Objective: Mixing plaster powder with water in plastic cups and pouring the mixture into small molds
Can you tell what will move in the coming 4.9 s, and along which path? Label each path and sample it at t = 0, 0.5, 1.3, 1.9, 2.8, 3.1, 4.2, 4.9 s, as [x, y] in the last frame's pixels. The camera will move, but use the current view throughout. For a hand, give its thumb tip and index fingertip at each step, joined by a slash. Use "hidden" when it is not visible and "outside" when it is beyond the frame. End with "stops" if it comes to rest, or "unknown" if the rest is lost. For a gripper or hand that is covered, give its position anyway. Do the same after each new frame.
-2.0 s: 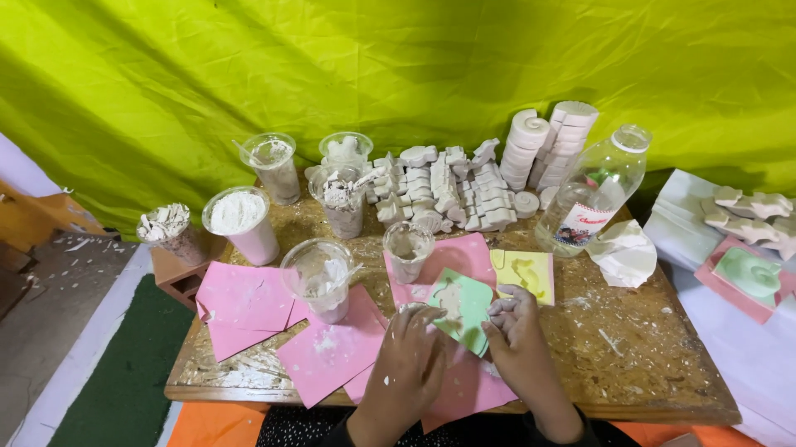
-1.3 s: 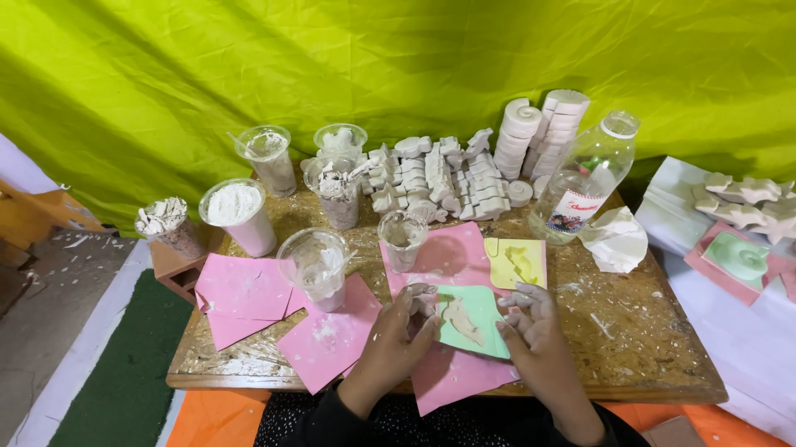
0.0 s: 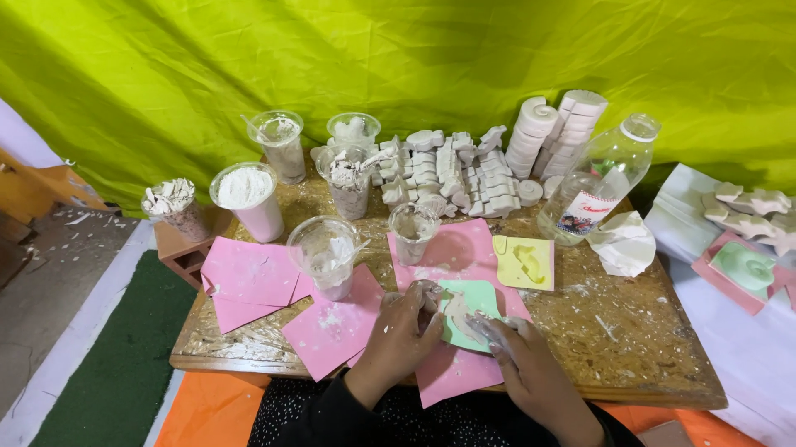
left hand: [440, 317]/[429, 316] [441, 315]/[430, 315] [442, 314]/[431, 315] [444, 313]/[432, 312] [443, 316]/[438, 305] [444, 315]/[438, 297] [440, 313]/[435, 308] [439, 315]/[431, 317]
right hand: [498, 353]/[483, 320] [508, 337]/[495, 307] [522, 363]/[500, 331] [497, 360]/[486, 333] [486, 368]/[478, 345] [494, 371]/[487, 343] [491, 299]/[472, 279] [500, 295]/[465, 290]

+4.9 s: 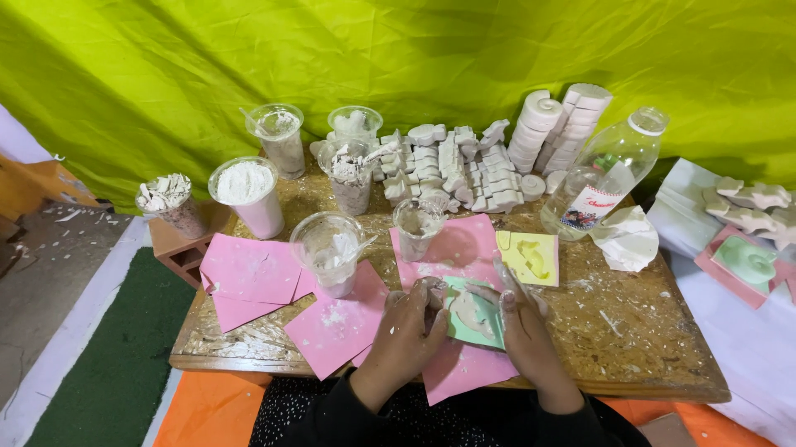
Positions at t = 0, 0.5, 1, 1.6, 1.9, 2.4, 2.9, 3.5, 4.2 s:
green silicone dolphin mold: [474, 312] [472, 311] [473, 311] [473, 314] [478, 311] [479, 314] [481, 315] [483, 312] [516, 290]
left hand: [444, 312]/[436, 314] [443, 310]/[435, 311] [443, 312]/[434, 313] [447, 311]/[434, 314] [447, 310]/[438, 306] [449, 312]/[437, 315] [451, 314]/[441, 313] [452, 314]/[446, 301] [477, 296]/[476, 267]
right hand: [506, 291]/[469, 287] [512, 291]/[505, 255] [511, 317]/[487, 305] [499, 321]/[517, 292] [507, 321]/[529, 291] [510, 324]/[530, 296] [509, 324]/[524, 300] [513, 323]/[525, 300] [548, 291]/[565, 268]

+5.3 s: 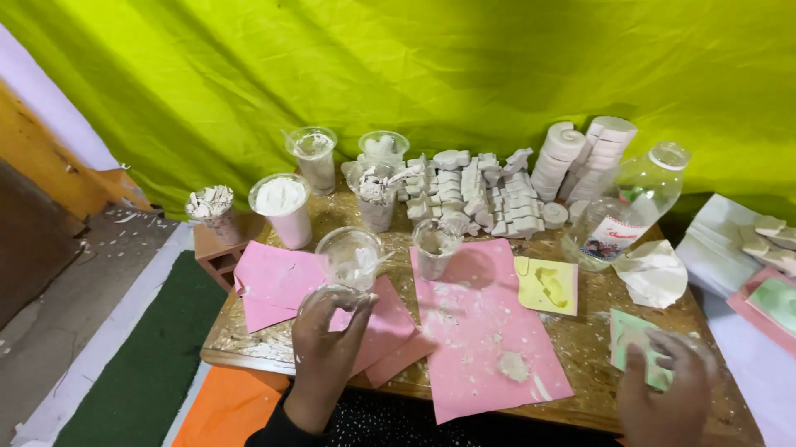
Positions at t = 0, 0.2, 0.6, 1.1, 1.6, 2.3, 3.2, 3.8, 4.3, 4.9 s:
large clear plastic cup with some plaster powder: [351, 261] [351, 261] [362, 277] [371, 274] [423, 250] [458, 241] [473, 244] [477, 245] [476, 239] [466, 234]
small plaster-coated mixing cup: [434, 248] [434, 248] [443, 260] [487, 280] [509, 297] stops
clear plastic spoon: [376, 263] [376, 263] [376, 263] [376, 263] [376, 263] [494, 242] [490, 249] [495, 246] [499, 232] [555, 236]
left hand: [376, 306]/[364, 306] [376, 293]/[318, 262] [380, 301]/[343, 261] [394, 305]/[364, 259] [449, 287]/[435, 212] [479, 253]/[456, 195] [489, 252]/[470, 199] [492, 264]/[477, 203] [501, 256]/[484, 197] [485, 248]/[464, 192]
right hand: [636, 348]/[653, 332] [538, 349]/[550, 328] [434, 287]/[494, 231] [459, 305]/[502, 245] [528, 320]/[576, 276] [516, 245]/[519, 245] [512, 244]/[496, 245] [512, 233]/[503, 230] [545, 214]/[539, 215] [601, 204]/[598, 199]

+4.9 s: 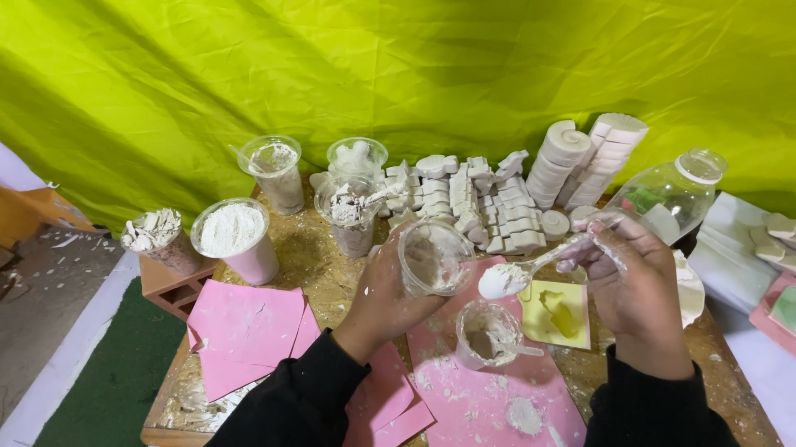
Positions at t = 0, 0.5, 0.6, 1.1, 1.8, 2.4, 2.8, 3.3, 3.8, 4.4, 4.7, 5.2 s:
large clear plastic cup with some plaster powder: [434, 258] [433, 259] [436, 260] [448, 279] [451, 272] [442, 266] [438, 258] [432, 255] [439, 263] [445, 270] [440, 266] [435, 259]
clear plastic spoon: [537, 263] [516, 308] [523, 308] [470, 280] [459, 286] [465, 260] [524, 256] [534, 280] [544, 285] [478, 267] [514, 260] [521, 303]
left hand: [452, 290]/[425, 219] [455, 288]/[423, 219] [460, 287]/[435, 227] [463, 312]/[446, 239] [458, 301]/[448, 235] [457, 304]/[432, 225] [458, 297]/[424, 220] [453, 287]/[415, 216] [457, 296]/[426, 225] [457, 308]/[434, 227] [460, 304]/[428, 225] [452, 293]/[421, 222]
right hand: [591, 227]/[586, 220] [558, 297]/[537, 287] [584, 291]/[564, 275] [486, 291]/[484, 291] [472, 284]/[461, 285] [515, 244]/[508, 247] [587, 225]/[579, 228] [580, 240]/[565, 242] [639, 285]/[636, 268] [524, 254]/[513, 250] [583, 237]/[569, 238] [569, 294]/[547, 285]

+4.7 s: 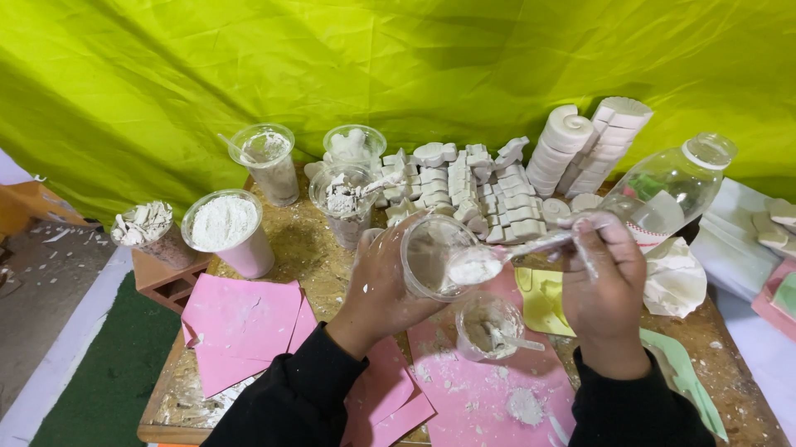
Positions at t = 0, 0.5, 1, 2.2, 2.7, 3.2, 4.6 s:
large clear plastic cup with some plaster powder: [438, 258] [434, 250] [439, 259] [357, 263] stops
small plaster-coated mixing cup: [488, 328] [488, 328] [488, 328] [488, 328] [488, 328] [488, 328] [478, 310]
clear plastic water bottle: [658, 199] [658, 199] [658, 199] [639, 213] [631, 215] [622, 222] [562, 235]
clear plastic spoon: [515, 251] [522, 296] [471, 271] hidden hidden hidden hidden
left hand: [459, 297]/[426, 215] [451, 285]/[418, 212] [464, 308]/[438, 220] [347, 299]/[334, 236] [310, 289]/[324, 214] [438, 377]/[445, 327] [498, 351]/[494, 293]
right hand: [586, 227]/[571, 227] [572, 286]/[549, 277] [539, 264]/[540, 212] [589, 211]/[687, 184] [573, 229]/[688, 195] [564, 242]/[676, 209] [538, 263]/[578, 239]

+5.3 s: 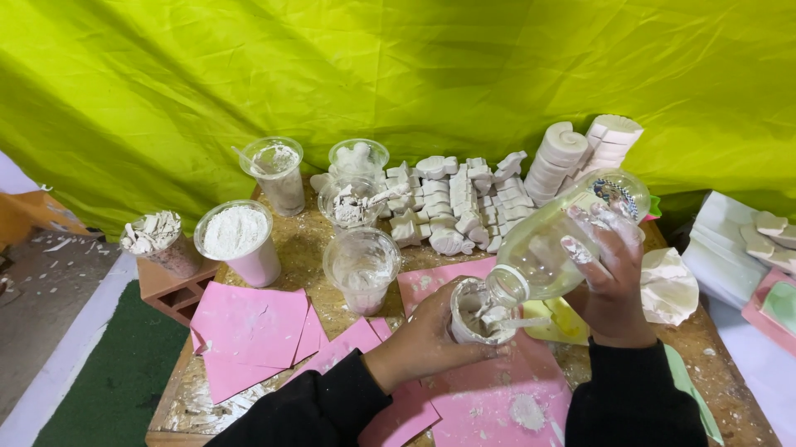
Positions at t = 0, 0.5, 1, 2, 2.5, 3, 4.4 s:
small plaster-coated mixing cup: [483, 313] [480, 310] [479, 309] [479, 328] [478, 321] [468, 307] [466, 302]
clear plastic water bottle: [567, 238] [568, 237] [563, 237] [601, 214] [628, 215] stops
small plastic stirring spoon: [524, 323] [524, 323] [524, 323] [524, 323] [524, 323] [524, 323] [482, 297]
left hand: [504, 355]/[499, 303] [501, 349]/[494, 296] [499, 349]/[492, 294] [500, 368]/[491, 306] [497, 362]/[490, 295] [491, 344]/[477, 273] [488, 333]/[472, 274]
right hand: [546, 266]/[577, 255] [550, 264]/[578, 255] [544, 266]/[572, 254] [550, 230]/[642, 194] [580, 212]/[672, 194] [583, 266]/[586, 247] [489, 294]/[483, 303]

